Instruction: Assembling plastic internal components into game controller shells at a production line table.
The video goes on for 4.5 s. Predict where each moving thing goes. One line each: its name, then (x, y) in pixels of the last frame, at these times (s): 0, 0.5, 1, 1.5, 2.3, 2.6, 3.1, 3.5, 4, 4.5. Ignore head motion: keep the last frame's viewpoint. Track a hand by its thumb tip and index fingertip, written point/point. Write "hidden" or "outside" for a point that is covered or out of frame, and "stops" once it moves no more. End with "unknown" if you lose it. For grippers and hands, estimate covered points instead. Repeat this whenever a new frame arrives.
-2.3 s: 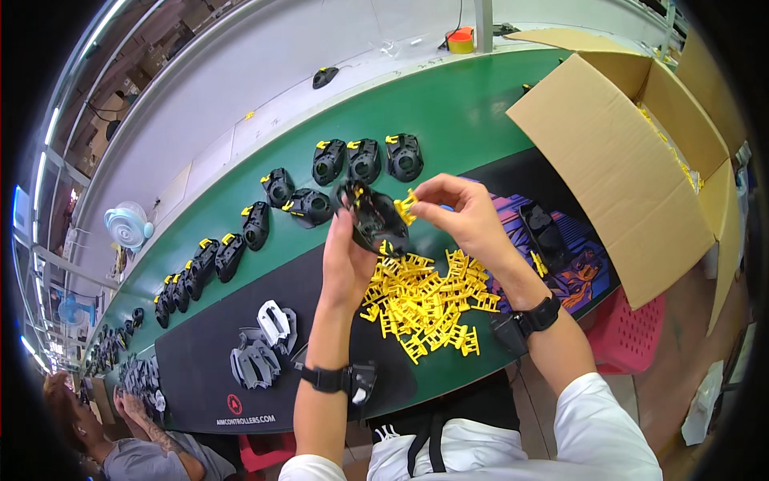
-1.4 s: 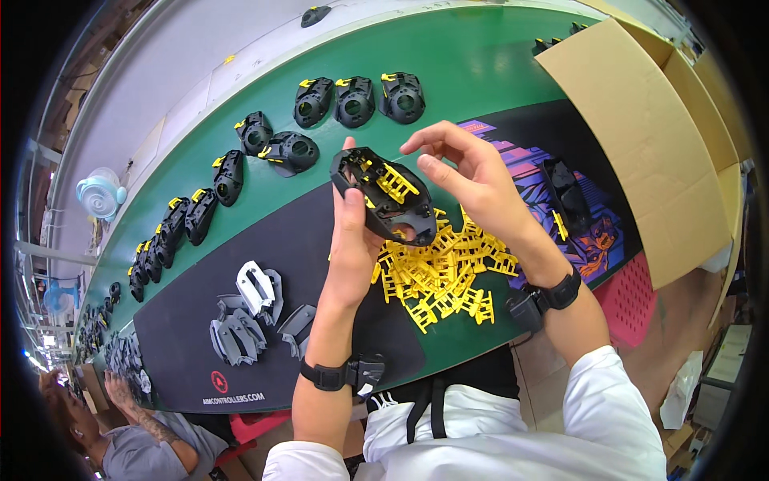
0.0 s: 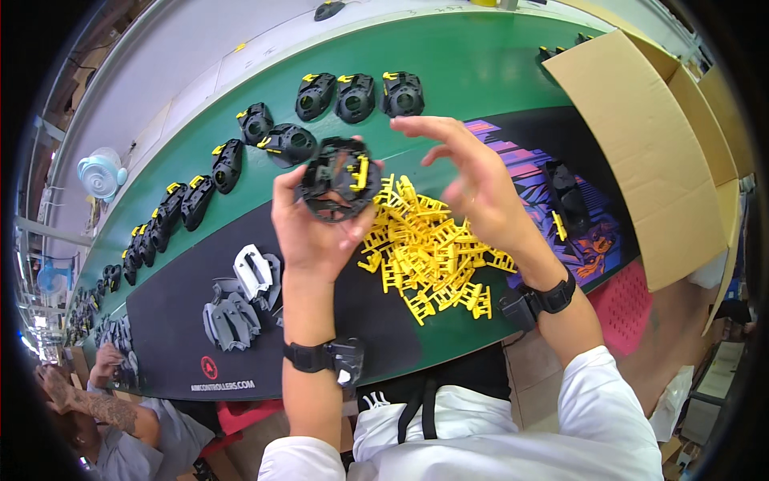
black controller shell: (340, 179) (315, 181) (322, 174) (423, 102) (412, 104) stops
yellow plastic ladder-shaped insert: (359, 173) (333, 171) (339, 164) hidden hidden hidden hidden hidden hidden hidden
yellow plastic ladder-shaped insert: hidden hidden hidden hidden hidden hidden (410, 190) (411, 177) (414, 179) (409, 170)
left hand: (295, 162)/(359, 137) (273, 171)/(330, 140) (278, 164)/(331, 133) (445, 93)/(412, 65) (383, 107)/(383, 104) (343, 165)/(357, 167) (361, 167)/(373, 169) (395, 179)/(399, 160) (395, 176)/(396, 168) (390, 170)/(392, 163)

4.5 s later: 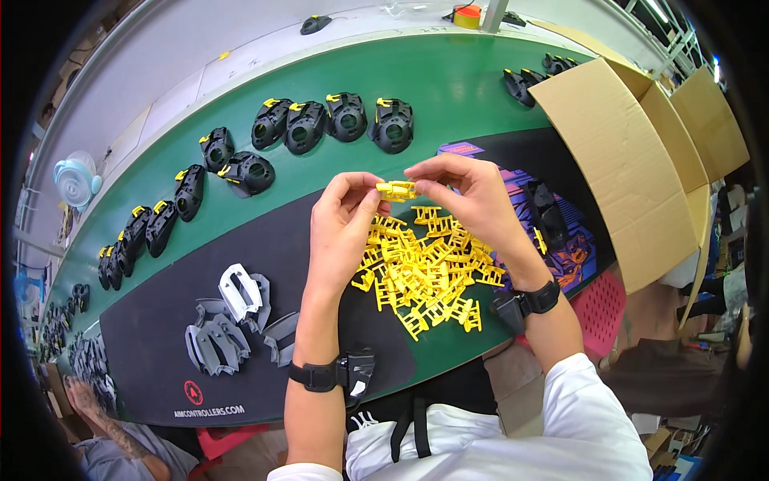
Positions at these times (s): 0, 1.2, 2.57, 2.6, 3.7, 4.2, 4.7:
yellow plastic ladder-shaped insert: (398, 190) (449, 142) (425, 136) (411, 155) (384, 183) (385, 207) (385, 186)
black controller shell: hidden hidden (369, 125) (354, 147) (377, 197) (376, 213) (378, 197)
left hand: (378, 191)/(379, 183) (375, 199)/(380, 193) (346, 171)/(333, 149) (335, 169)/(322, 145) (368, 190)/(358, 145) (331, 179)/(378, 156) (387, 201)/(353, 143)
right hand: (419, 187)/(410, 174) (463, 146)/(459, 136) (435, 128)/(422, 136) (419, 146)/(407, 156) (406, 182)/(406, 172) (394, 208)/(395, 195) (398, 188)/(401, 171)

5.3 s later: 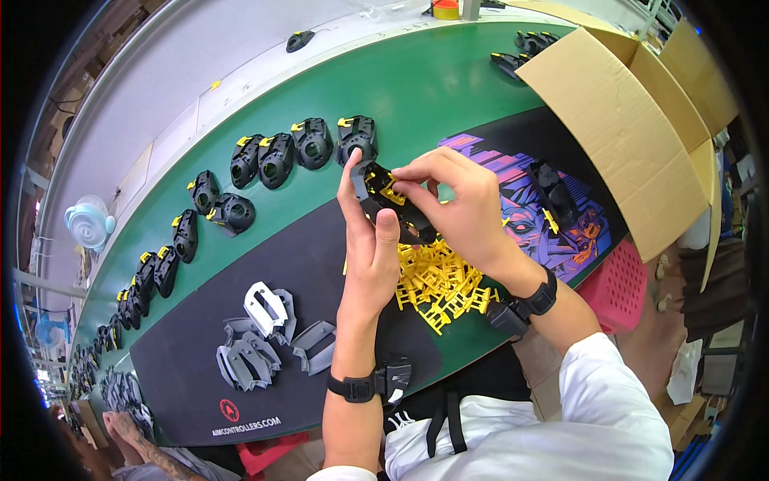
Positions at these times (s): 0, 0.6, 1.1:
yellow plastic ladder-shaped insert: (392, 191) (396, 210) (385, 213)
black controller shell: (389, 203) (385, 213) (367, 219)
left hand: (383, 207)/(358, 155) (332, 191)/(370, 163) (313, 185)/(375, 167)
right hand: (404, 187)/(403, 173) (403, 203)/(394, 199) (391, 234)/(391, 211)

